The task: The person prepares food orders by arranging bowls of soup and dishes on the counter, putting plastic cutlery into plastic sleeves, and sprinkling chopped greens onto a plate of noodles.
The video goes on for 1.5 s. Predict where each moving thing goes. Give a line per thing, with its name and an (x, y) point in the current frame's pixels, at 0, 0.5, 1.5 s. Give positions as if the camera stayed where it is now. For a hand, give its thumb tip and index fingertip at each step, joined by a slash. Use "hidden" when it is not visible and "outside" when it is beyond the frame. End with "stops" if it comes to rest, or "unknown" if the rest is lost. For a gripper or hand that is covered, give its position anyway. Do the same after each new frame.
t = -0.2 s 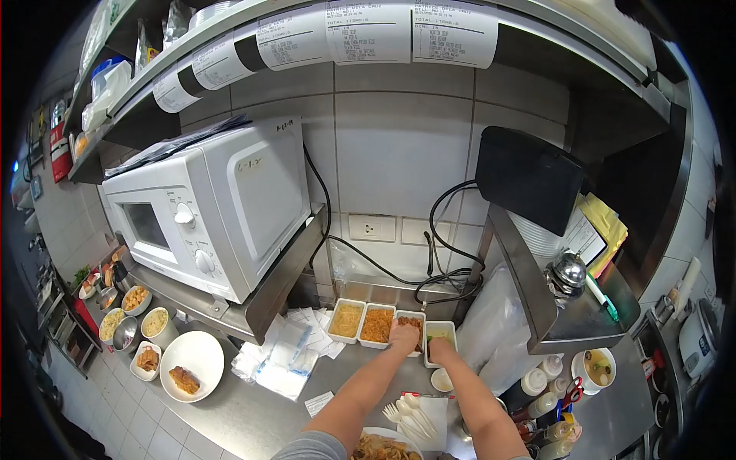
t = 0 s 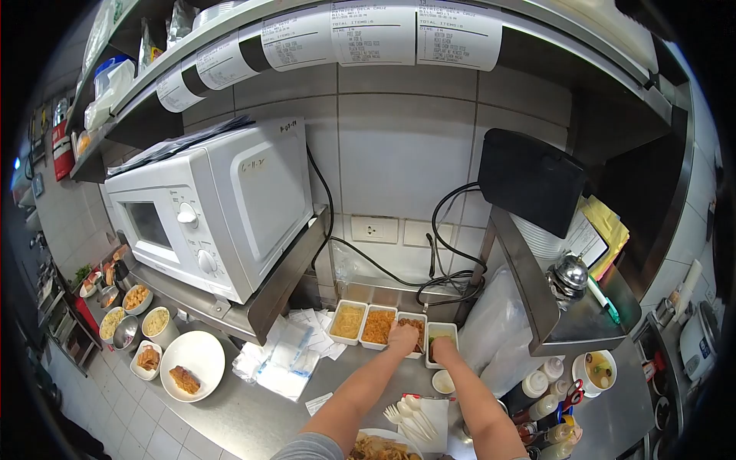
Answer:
left hand: (410, 339)/(410, 339) (406, 366)/(405, 363) outside
right hand: (433, 354)/(433, 350) (426, 370)/(424, 367) outside

